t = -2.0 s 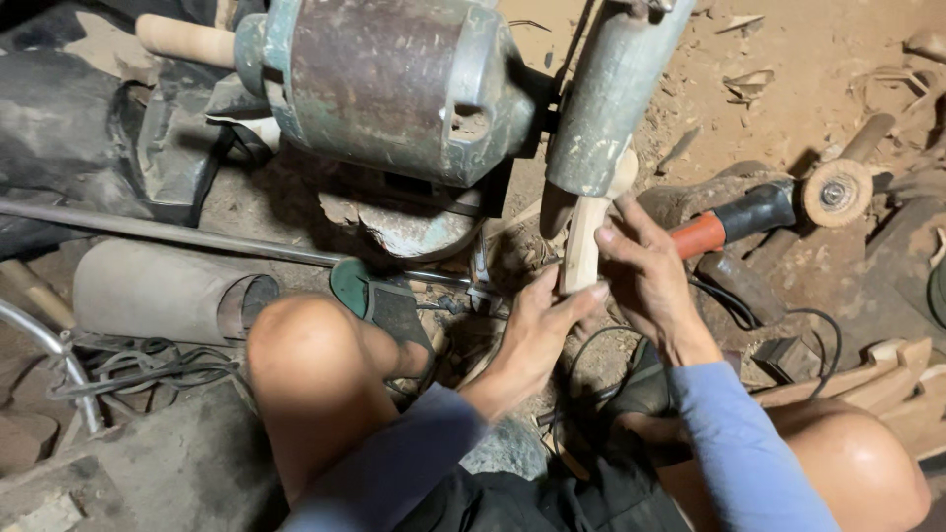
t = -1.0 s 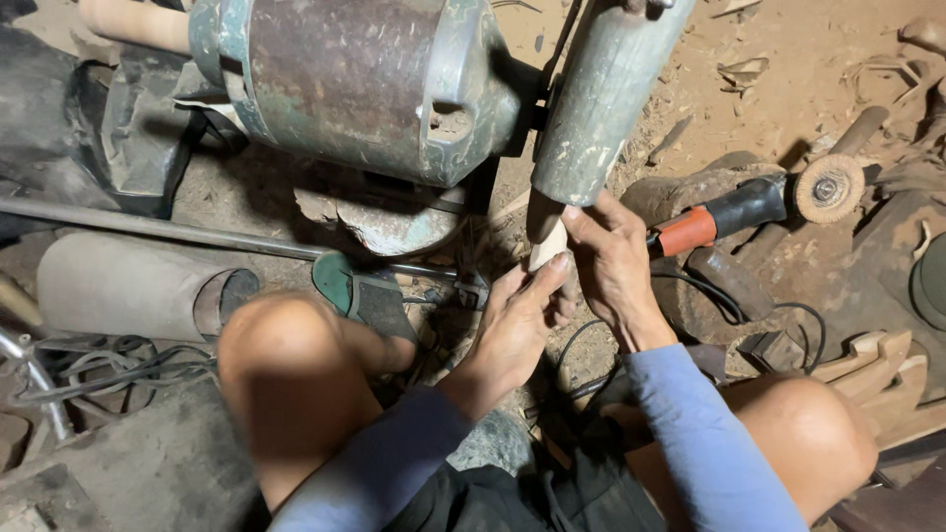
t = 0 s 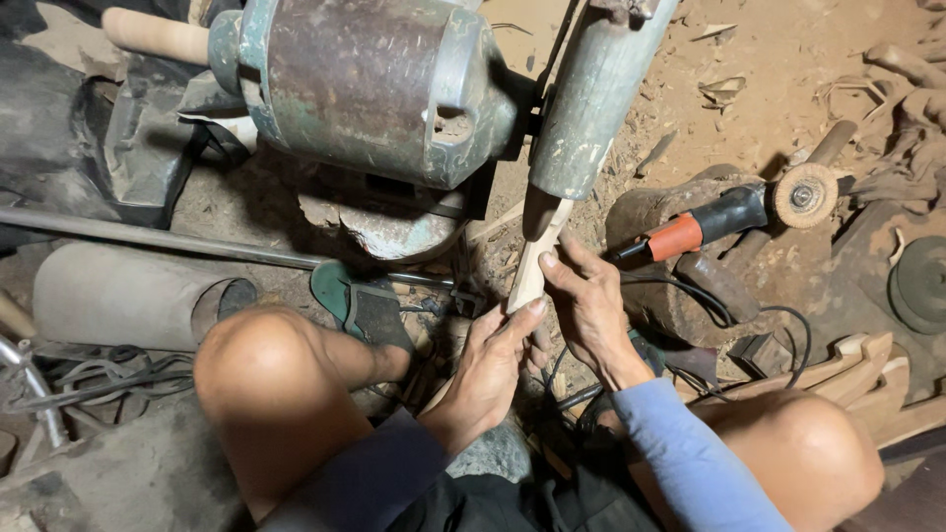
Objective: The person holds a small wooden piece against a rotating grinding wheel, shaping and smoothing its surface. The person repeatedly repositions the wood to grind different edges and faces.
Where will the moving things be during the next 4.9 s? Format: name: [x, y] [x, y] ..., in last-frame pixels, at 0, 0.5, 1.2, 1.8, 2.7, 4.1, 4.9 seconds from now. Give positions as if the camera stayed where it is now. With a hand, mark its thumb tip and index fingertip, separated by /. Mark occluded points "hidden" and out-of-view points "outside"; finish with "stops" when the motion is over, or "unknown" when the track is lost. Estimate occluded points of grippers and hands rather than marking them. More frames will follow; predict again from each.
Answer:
curved pale wooden piece: [544, 241] [569, 274] [532, 304] [542, 328] [579, 266] [606, 269] [609, 289]
left hand: [534, 308]/[550, 313] [544, 340]/[557, 334] [490, 296]/[460, 273] [520, 304]/[533, 287] [541, 300]/[564, 288] [587, 309]/[589, 284] [591, 345]/[578, 288]
right hand: [547, 263]/[548, 228] [582, 300]/[572, 257] [564, 351]/[558, 329] [560, 337]/[544, 310] [604, 253]/[582, 231] [597, 293]/[590, 290] [584, 315]/[630, 303]

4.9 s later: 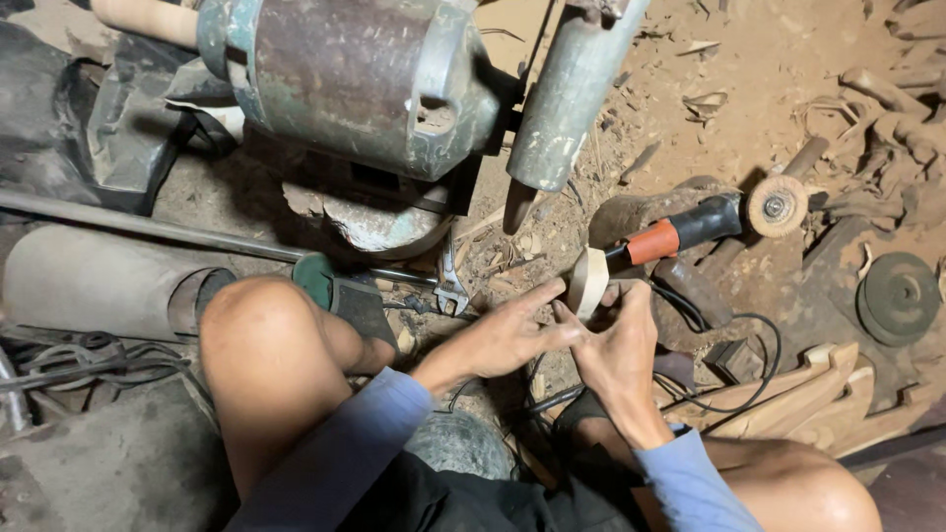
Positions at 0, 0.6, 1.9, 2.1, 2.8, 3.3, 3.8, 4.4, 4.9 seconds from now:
curved pale wooden piece: [588, 282] [590, 263] [563, 229] [560, 228] [561, 228] [562, 224] [575, 230] [541, 263] [531, 307]
left hand: [570, 336]/[559, 283] [568, 304]/[536, 244] [607, 239]/[637, 245] [596, 250]/[618, 253] [599, 247]/[615, 262] [602, 243]/[627, 252] [561, 294]/[546, 262] [492, 283]/[487, 255] [505, 269]/[503, 263]
right hand: [563, 307]/[608, 294] [584, 279]/[617, 250] [573, 258]/[557, 209] [564, 244]/[564, 210] [544, 243]/[562, 203] [573, 246]/[579, 226] [581, 241]/[601, 203] [654, 238]/[599, 256] [548, 314]/[529, 309]

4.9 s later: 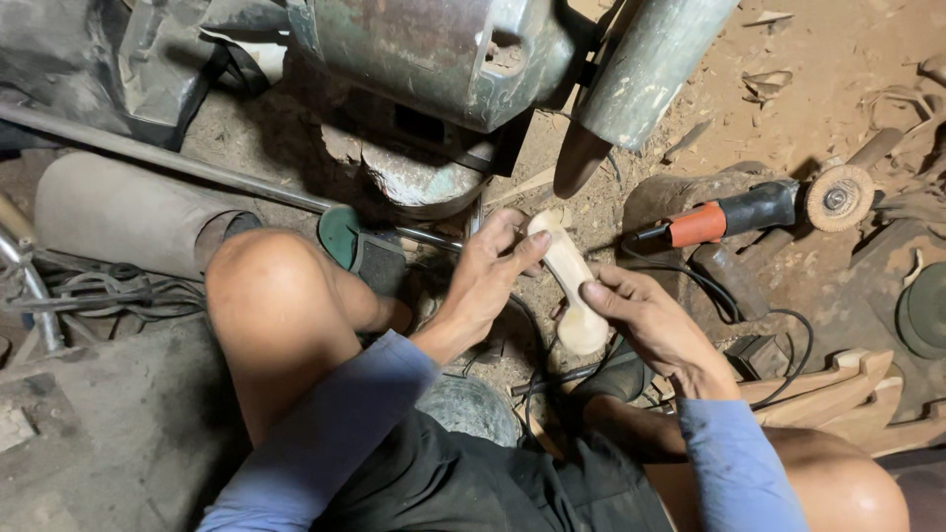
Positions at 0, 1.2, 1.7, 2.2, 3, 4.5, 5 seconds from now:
curved pale wooden piece: [569, 281] [576, 219] [570, 220] [566, 223] [558, 238] [552, 236] [580, 230]
left hand: [549, 237]/[544, 232] [550, 227]/[564, 209] [541, 226]/[551, 224] [534, 227]/[546, 225] [508, 263]/[533, 258] [516, 246]/[534, 238] [540, 274]/[531, 236]
right hand: [586, 290]/[564, 283] [608, 192]/[590, 172] [604, 187]/[597, 172] [594, 193]/[591, 172] [569, 246]/[569, 219] [573, 223]/[583, 201] [592, 243]/[591, 201]

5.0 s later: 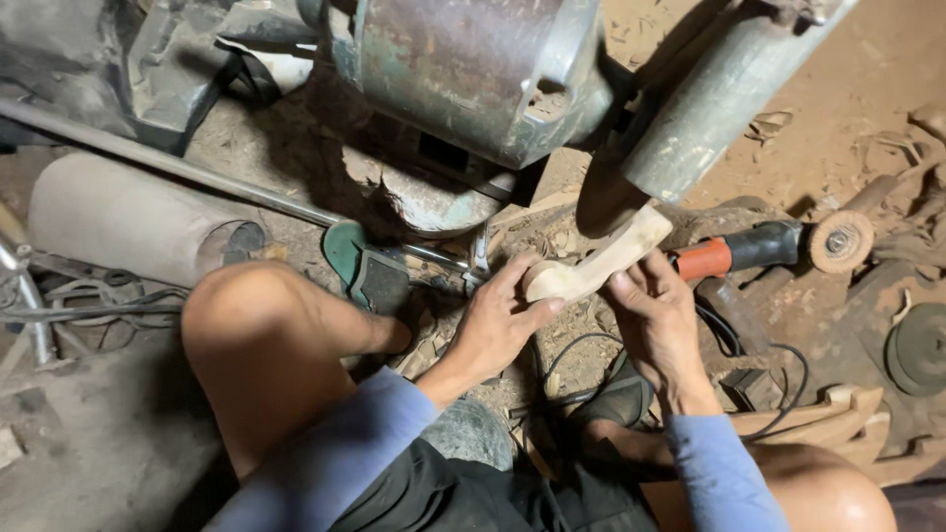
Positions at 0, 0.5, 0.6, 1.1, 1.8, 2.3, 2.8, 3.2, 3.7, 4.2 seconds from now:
curved pale wooden piece: [603, 263] [613, 251] [622, 243] [553, 310] [574, 259] [567, 252] [566, 247] [560, 249] stops
left hand: [561, 304]/[552, 265] [576, 276]/[580, 257] [571, 274]/[574, 253] [561, 274]/[580, 267] [547, 265]/[561, 253] [541, 245]/[553, 234] [540, 238]/[548, 225] [534, 240]/[543, 229] [541, 242]/[544, 225] [533, 240]/[539, 227]
right hand: [616, 278]/[616, 234] [638, 247]/[636, 210] [635, 249]/[640, 211] [612, 319]/[615, 284] [631, 246]/[627, 227] [624, 243]/[623, 225] [624, 241]/[623, 224] [619, 248]/[620, 231] [624, 250]/[623, 231] [617, 252]/[617, 234]

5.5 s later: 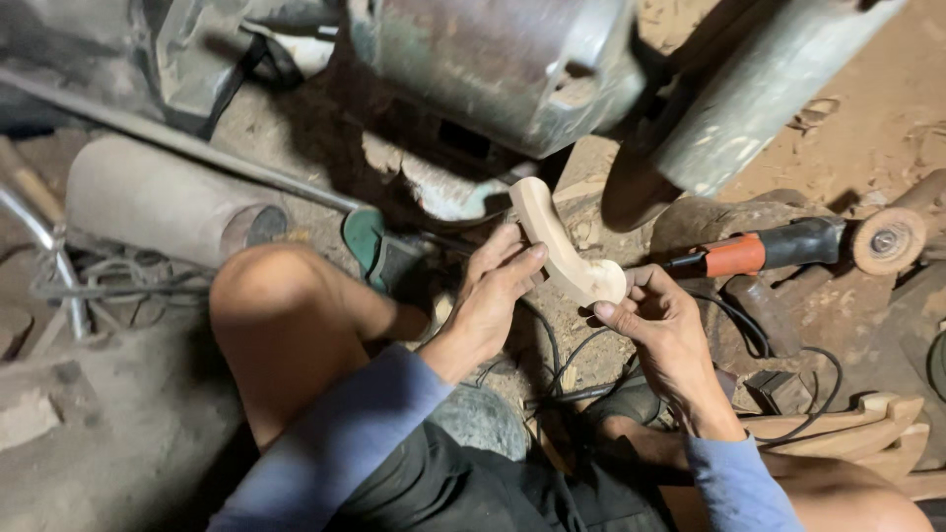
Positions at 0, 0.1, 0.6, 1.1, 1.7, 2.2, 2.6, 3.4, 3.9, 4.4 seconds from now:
curved pale wooden piece: [562, 254] [558, 257] [605, 287] [631, 241] [619, 243] [630, 266] [628, 272] [600, 281] stops
left hand: [541, 249]/[545, 227] [532, 255]/[535, 230] [580, 273]/[597, 268] [599, 271]/[602, 260] [594, 257]/[600, 246] [592, 286]/[611, 264] [618, 337]/[604, 280] [601, 259]/[615, 267] [595, 249]/[613, 274] [593, 257]/[577, 243]
right hand: [597, 308]/[608, 286] [595, 315]/[606, 295] [625, 284]/[613, 246] [665, 236]/[667, 199] [652, 220]/[656, 188] [667, 242]/[658, 209] [669, 262]/[654, 223] [631, 259]/[626, 233] [627, 259]/[626, 229] [625, 259]/[625, 225]

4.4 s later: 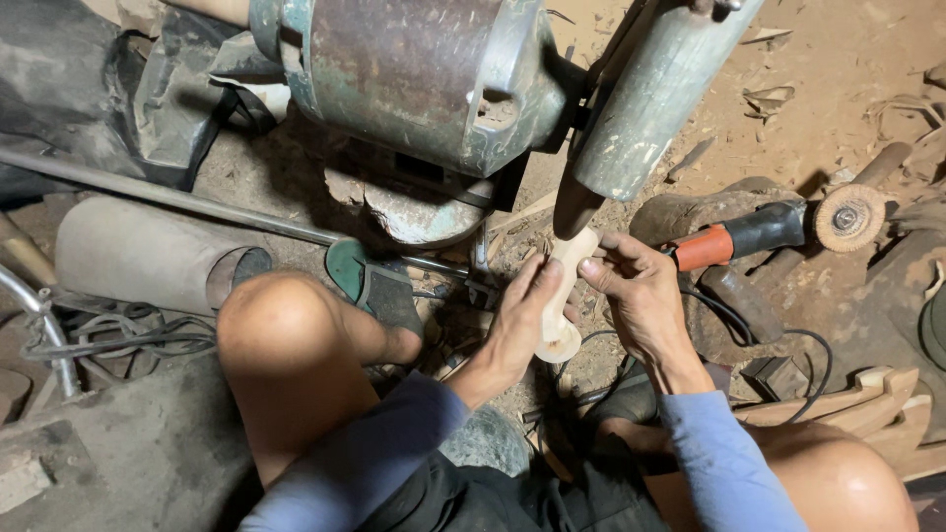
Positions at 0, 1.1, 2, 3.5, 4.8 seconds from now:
curved pale wooden piece: [562, 293] [557, 282] [548, 285] [554, 272] [556, 273]
left hand: [552, 269]/[543, 255] [574, 277]/[540, 250] [561, 278]/[548, 255] [564, 286]/[562, 269] [570, 288]/[547, 271]

